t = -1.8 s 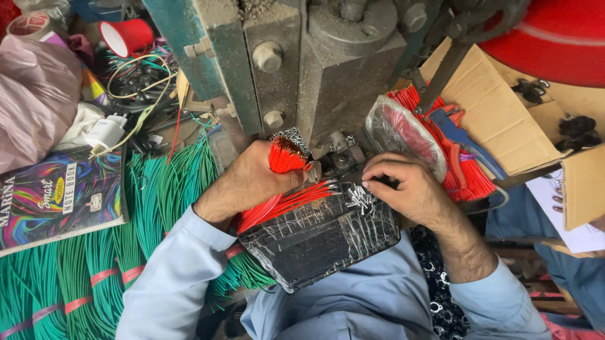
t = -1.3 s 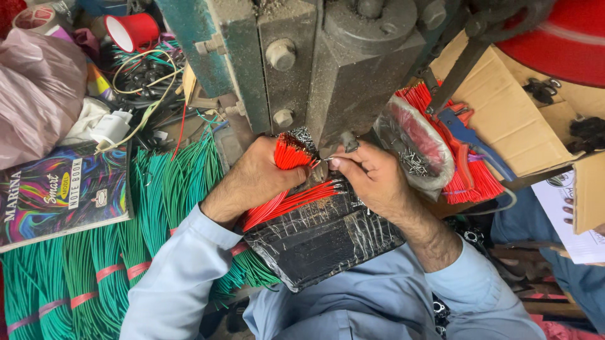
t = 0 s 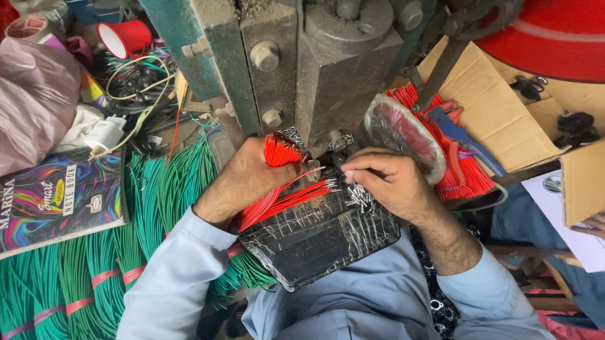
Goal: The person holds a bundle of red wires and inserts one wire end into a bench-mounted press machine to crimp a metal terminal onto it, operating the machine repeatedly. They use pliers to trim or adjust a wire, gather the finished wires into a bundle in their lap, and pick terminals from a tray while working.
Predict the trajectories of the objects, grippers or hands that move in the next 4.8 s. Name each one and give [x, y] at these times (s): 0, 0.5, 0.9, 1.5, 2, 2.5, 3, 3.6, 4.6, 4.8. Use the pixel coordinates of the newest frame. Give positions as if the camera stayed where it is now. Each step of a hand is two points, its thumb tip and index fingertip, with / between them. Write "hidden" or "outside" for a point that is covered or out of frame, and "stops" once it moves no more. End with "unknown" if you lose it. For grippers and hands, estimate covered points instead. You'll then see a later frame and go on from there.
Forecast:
right hand: [350, 176]/[343, 170] [357, 174]/[354, 170] [331, 158]/[328, 158] [325, 160]/[323, 158] [357, 172]/[353, 166] [375, 185]/[371, 174] [368, 185]/[368, 177] [341, 159]/[334, 157] [351, 175]/[343, 168] [369, 180]/[362, 173]

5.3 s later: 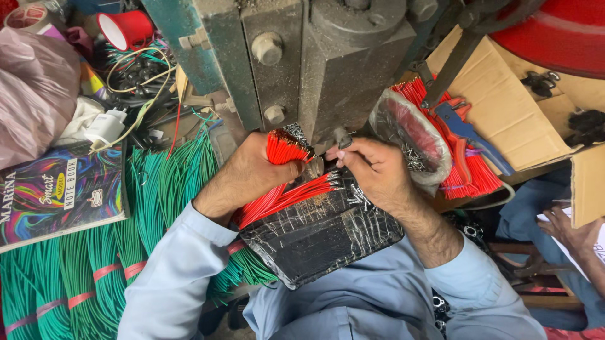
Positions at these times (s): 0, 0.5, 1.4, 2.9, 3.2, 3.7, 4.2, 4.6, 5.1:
right hand: [343, 155]/[335, 151] [332, 155]/[328, 152] [328, 155]/[326, 154] [330, 158]/[327, 154] [328, 158]/[328, 156] [328, 162]/[324, 156] [358, 188]/[355, 180] [344, 158]/[339, 155] [328, 158]/[328, 155]

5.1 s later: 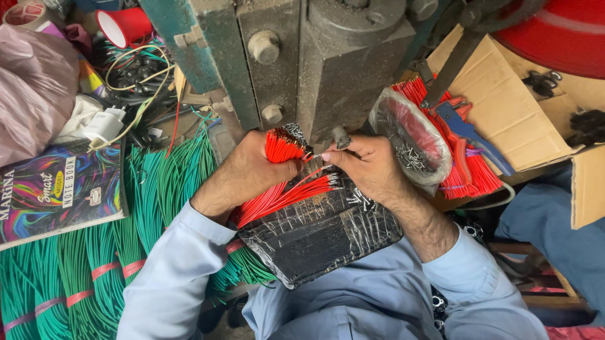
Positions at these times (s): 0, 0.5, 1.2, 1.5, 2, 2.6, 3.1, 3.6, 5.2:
right hand: [328, 157]/[328, 154] [330, 164]/[325, 158] [364, 171]/[363, 163] [334, 157]/[330, 151] [329, 155]/[328, 155] [326, 157]/[323, 154] [410, 213]/[400, 205] outside outside

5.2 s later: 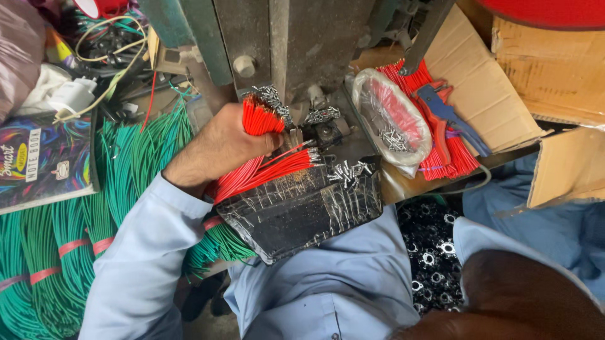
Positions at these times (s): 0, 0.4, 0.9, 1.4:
right hand: outside outside outside outside/[419, 323]

